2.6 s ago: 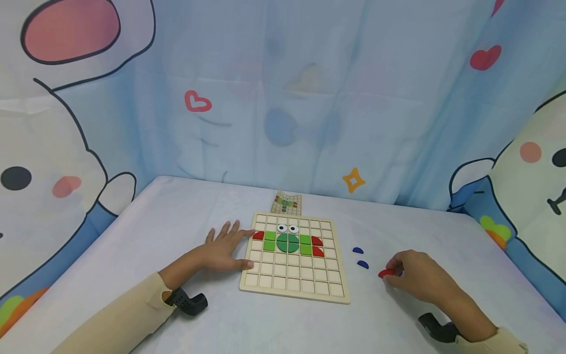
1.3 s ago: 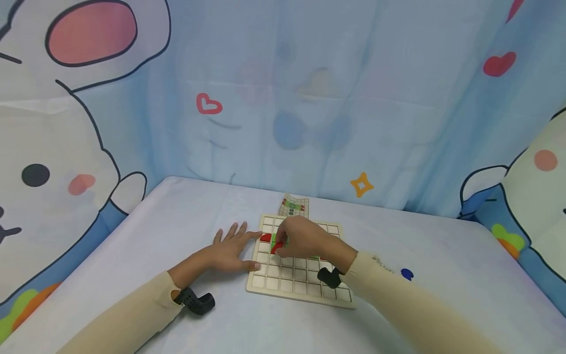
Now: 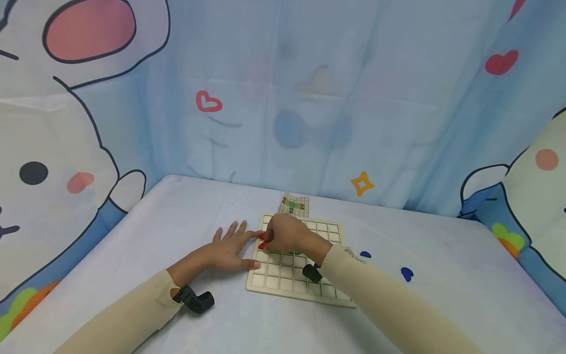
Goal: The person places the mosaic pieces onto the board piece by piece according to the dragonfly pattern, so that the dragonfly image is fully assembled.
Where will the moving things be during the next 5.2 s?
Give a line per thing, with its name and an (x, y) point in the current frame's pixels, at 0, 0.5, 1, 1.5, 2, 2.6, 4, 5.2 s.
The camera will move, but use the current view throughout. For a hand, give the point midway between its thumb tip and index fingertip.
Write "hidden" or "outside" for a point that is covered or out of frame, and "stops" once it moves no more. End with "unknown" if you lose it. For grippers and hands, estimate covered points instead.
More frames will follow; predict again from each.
right hand: (282, 246) (281, 246) (281, 246) (281, 246) (287, 243) (282, 244) (358, 244) (376, 255)

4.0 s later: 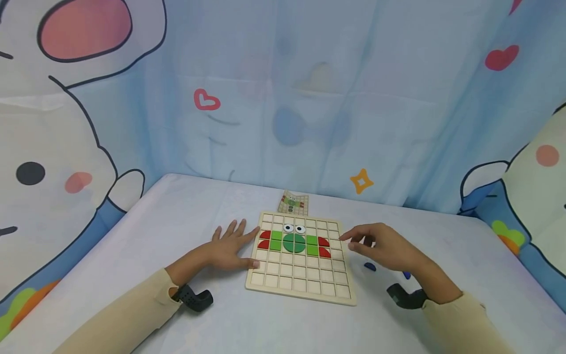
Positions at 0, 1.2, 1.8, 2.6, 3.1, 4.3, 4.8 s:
blue semicircle mosaic piece: hidden (361, 251) (362, 250) (359, 245) (331, 254) (299, 257) (300, 257)
right hand: (358, 242) (376, 253) (371, 251) (369, 245) (342, 254) (311, 258) (313, 258)

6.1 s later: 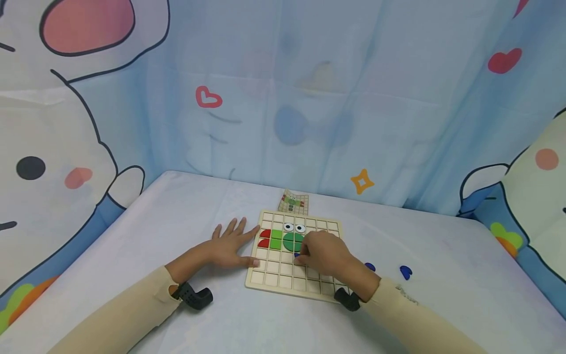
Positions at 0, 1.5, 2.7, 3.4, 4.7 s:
blue semicircle mosaic piece: (371, 266) (371, 266) (371, 266) (364, 264) (361, 255)
right hand: (314, 260) (374, 256) (382, 262) (375, 264) (370, 257)

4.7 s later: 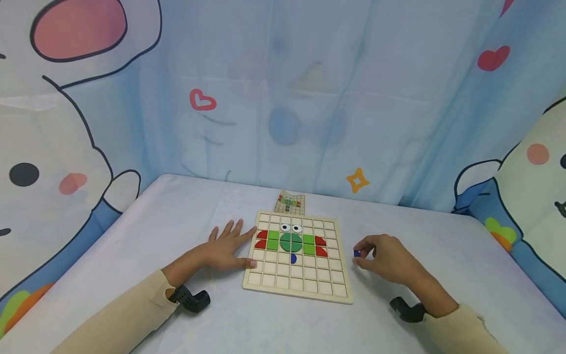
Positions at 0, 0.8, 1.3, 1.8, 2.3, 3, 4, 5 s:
blue semicircle mosaic piece: (357, 254) (305, 265) (294, 268) stops
right hand: (367, 255) (318, 267) (307, 269) (308, 270) (308, 269) (314, 270) (410, 258) (410, 260)

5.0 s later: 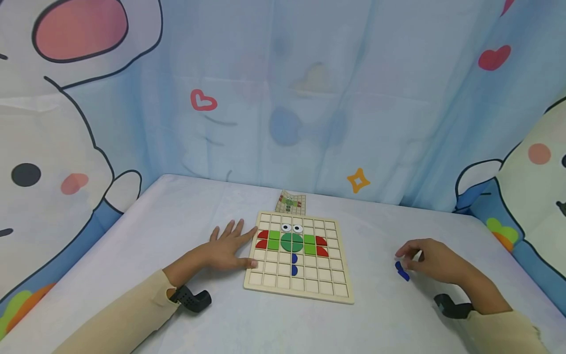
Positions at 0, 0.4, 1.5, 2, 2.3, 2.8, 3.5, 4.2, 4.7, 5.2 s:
blue semicircle mosaic piece: (399, 266) (399, 265) (401, 264) (399, 264) (391, 263) (332, 262) (289, 258) stops
right hand: (411, 259) (409, 264) (410, 266) (408, 266) (400, 264) (346, 262) (303, 259) stops

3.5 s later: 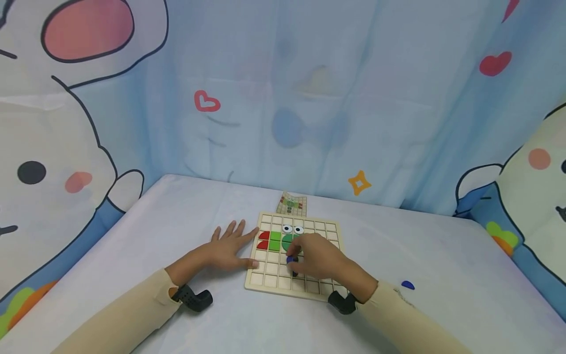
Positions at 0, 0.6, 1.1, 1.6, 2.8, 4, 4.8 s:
right hand: (304, 260) (300, 259) (301, 259) (303, 258) (314, 271) (409, 276) (410, 274)

